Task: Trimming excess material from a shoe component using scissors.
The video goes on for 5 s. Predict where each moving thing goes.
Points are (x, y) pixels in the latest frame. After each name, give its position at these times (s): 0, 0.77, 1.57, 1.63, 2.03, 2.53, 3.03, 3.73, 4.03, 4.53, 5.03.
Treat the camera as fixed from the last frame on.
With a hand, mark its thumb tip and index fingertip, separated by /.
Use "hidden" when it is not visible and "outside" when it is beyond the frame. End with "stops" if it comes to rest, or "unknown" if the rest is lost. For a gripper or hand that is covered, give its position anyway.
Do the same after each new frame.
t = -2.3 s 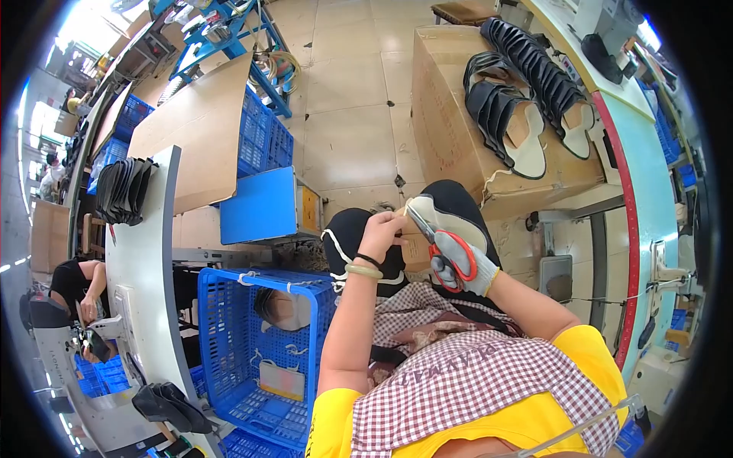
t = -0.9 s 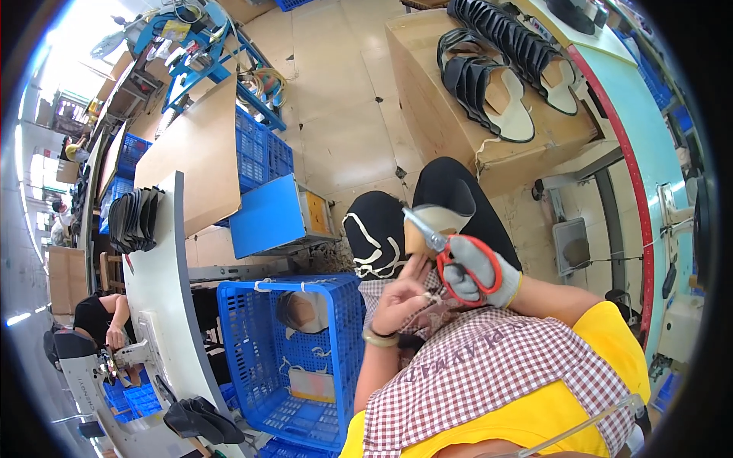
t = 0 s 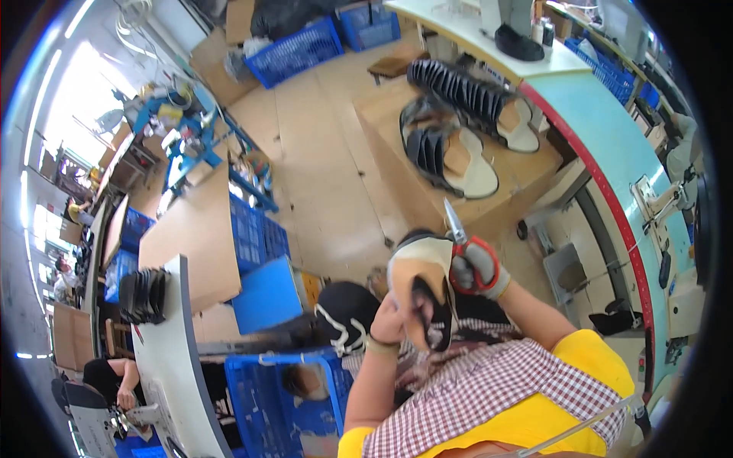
red-handled scissors: (464, 243) (461, 251) (516, 184) (503, 178) hidden hidden hidden (351, 281) (412, 215) (402, 220) (450, 270)
black shoe upper with cream lining: (421, 286) (417, 281) (481, 164) (470, 170) (462, 174) stops
black shoe upper with cream lining: (307, 380) (307, 380) (307, 380) (307, 380) (307, 380) (307, 380) (310, 382) (327, 340) (394, 277) (401, 278) (375, 280)
left hand: (409, 304)/(421, 296) (382, 288)/(383, 269) (430, 204)/(413, 176) (405, 230)/(391, 209) (300, 402)/(288, 404) (322, 408)/(316, 411) (311, 382)/(305, 382) (314, 337)/(311, 326) (357, 302)/(369, 297) (417, 313)/(412, 314) (398, 301)/(388, 309)
right hand: (472, 248)/(448, 246) (449, 269)/(438, 243) (507, 179)/(509, 169) (502, 176)/(503, 172) (507, 161)/(506, 158) unknown

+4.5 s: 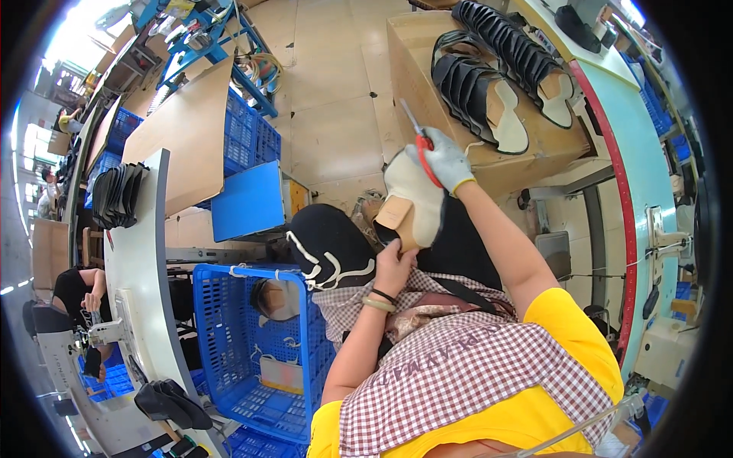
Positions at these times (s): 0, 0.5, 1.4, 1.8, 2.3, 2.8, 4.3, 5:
red-handled scissors: (421, 143) (463, 211) (444, 243) (432, 253) (446, 263) (443, 254) (456, 254) (463, 254)
black shoe upper with cream lining: (410, 204) (382, 198) (395, 189) (396, 188) (398, 202) (398, 206) (391, 222) (411, 237)
left hand: (413, 248)/(407, 247) (397, 229)/(385, 234) (392, 236)/(391, 234) (388, 233)/(387, 235) (422, 248)/(424, 250) (430, 261)/(430, 263) (402, 256)/(400, 249) (429, 274)/(429, 257)
right hand: (416, 147)/(428, 134) (455, 222)/(454, 198) (448, 236)/(425, 238) (443, 247)/(420, 246) (456, 252)/(433, 251) (451, 245)/(434, 246) (472, 237)/(449, 257) (467, 247)/(456, 247)

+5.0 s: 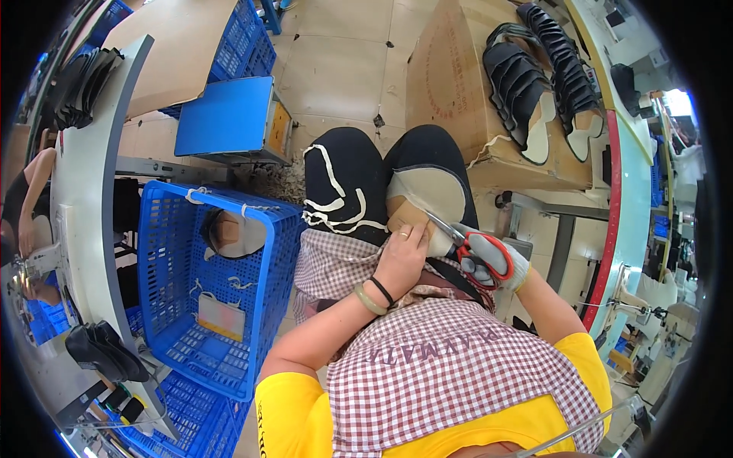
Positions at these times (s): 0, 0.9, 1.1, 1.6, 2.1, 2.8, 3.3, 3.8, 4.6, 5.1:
red-handled scissors: (465, 242) (460, 244) (465, 244) (475, 240) (486, 248) (482, 238) (474, 241) (482, 235) (477, 228) (467, 231)
black shoe upper with cream lining: (424, 208) (427, 223) (428, 207) (449, 202) (438, 198) (441, 194) (440, 196) (442, 198) (442, 194) (448, 196)
left hand: (421, 251)/(425, 233) (421, 209)/(416, 218) (415, 192)/(401, 188) (435, 189)/(441, 173) (444, 208)/(432, 210) (439, 206)/(433, 207) (440, 199)/(429, 205) (443, 204)/(441, 212) (446, 208)/(444, 215) (448, 214)/(443, 218)
right hand: (475, 238)/(456, 231) (462, 249)/(450, 231) (472, 247)/(457, 229) (487, 245)/(464, 225) (485, 267)/(476, 227) (495, 237)/(468, 224) (482, 243)/(462, 226) (492, 236)/(470, 221) (482, 231)/(465, 213) (476, 235)/(456, 220)

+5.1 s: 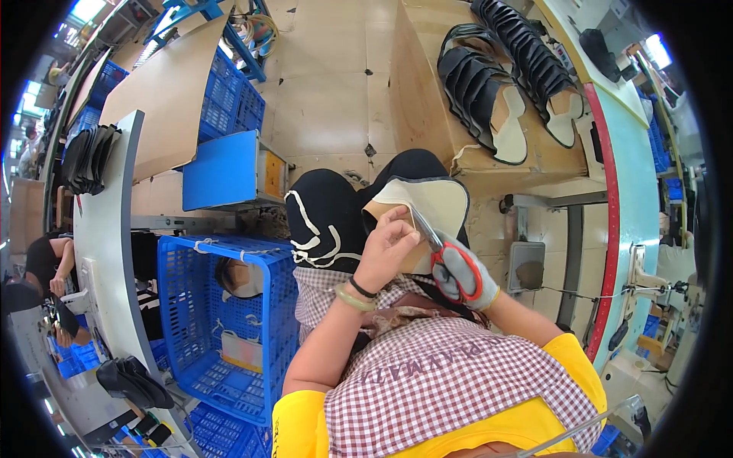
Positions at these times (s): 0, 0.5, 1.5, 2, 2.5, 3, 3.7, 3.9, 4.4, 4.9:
red-handled scissors: (440, 248) (437, 252) (421, 229) (414, 223) (398, 226) (390, 244) (446, 237) (442, 233) (418, 183) (566, 185)
black shoe upper with cream lining: (417, 218) (415, 228) (407, 223) (410, 226) (379, 216) (367, 194) (399, 209) (396, 203) (488, 277) (511, 161)
left hand: (416, 236)/(413, 241) (410, 255)/(411, 259) (417, 288)/(414, 289) (375, 203)/(361, 211) (346, 213)/(348, 220) (372, 240)/(371, 247) (281, 225)/(250, 199) (383, 231)/(378, 208) (426, 304)/(461, 289) (462, 127)/(468, 100)
right hand: (446, 252)/(430, 239) (440, 257)/(429, 241) (425, 218)/(421, 236) (415, 224)/(407, 215) (403, 226)/(389, 223) (410, 240)/(385, 249) (458, 231)/(441, 242) (458, 232)/(436, 230) (458, 199)/(436, 172) (554, 173)/(573, 167)

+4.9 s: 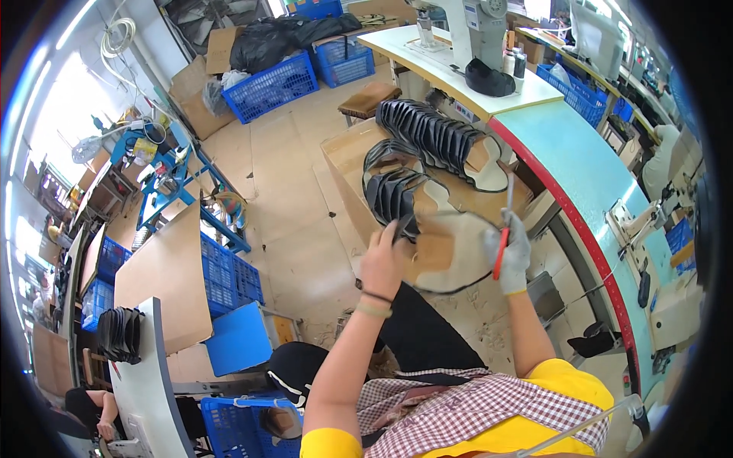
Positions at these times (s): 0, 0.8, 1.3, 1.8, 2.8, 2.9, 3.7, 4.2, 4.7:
red-handled scissors: (505, 232) (478, 196) (484, 177) (491, 154) (379, 264) (381, 264) (410, 302) (428, 360) (411, 359)
black shoe upper with cream lining: (447, 250) (431, 217) stops
black shoe upper with cream lining: (282, 421) (282, 421) (294, 413) (273, 442) (385, 323) (387, 322) (354, 319) stops
left hand: (396, 248)/(390, 225) (287, 444)/(285, 447) (283, 410)/(278, 409) outside (350, 353)/(347, 346) (354, 357)/(346, 349) (372, 350)/(352, 341) (370, 359)/(369, 355) (367, 359)/(366, 357)
right hand: (489, 232)/(503, 213) (474, 190)/(481, 185) (537, 165)/(537, 156) (484, 155)/(481, 151) (376, 270)/(381, 256) (376, 268)/(381, 256) (401, 313)/(403, 292) (433, 358)/(413, 355) (414, 353)/(397, 358)

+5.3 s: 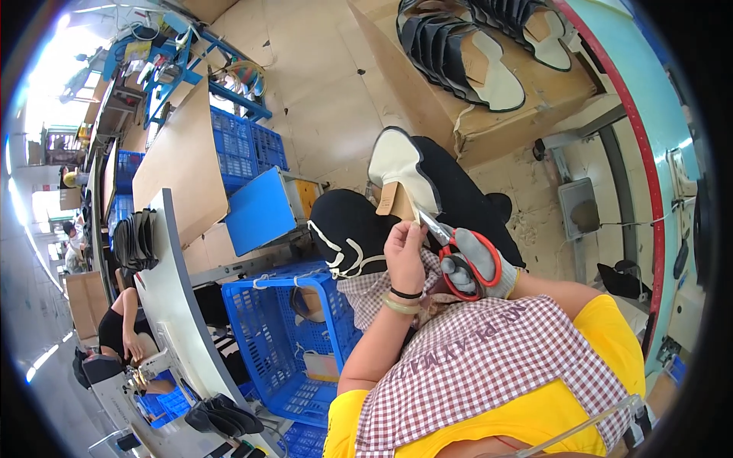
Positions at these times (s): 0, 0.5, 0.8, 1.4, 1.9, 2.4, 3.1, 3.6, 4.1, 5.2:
red-handled scissors: (448, 245) (450, 236) (458, 234) (464, 236) (469, 238) (458, 230) (444, 219) (435, 219) (478, 225) (455, 220)
black shoe upper with cream lining: (401, 180) (407, 180) (409, 190) (409, 206) (417, 206) (419, 204) (414, 204) (416, 204) (431, 198) (436, 186)
left hand: (415, 225)/(418, 225) (435, 242)/(435, 244) (435, 265)/(433, 265) (415, 228)/(411, 225) (432, 231)/(427, 233) (440, 231)/(437, 230) (445, 246)/(442, 244) (408, 228)/(389, 207) (430, 201)/(419, 182) (425, 195)/(424, 196)
right hand: (458, 229)/(439, 232) (462, 223)/(443, 226) (466, 227)/(452, 220) unknown

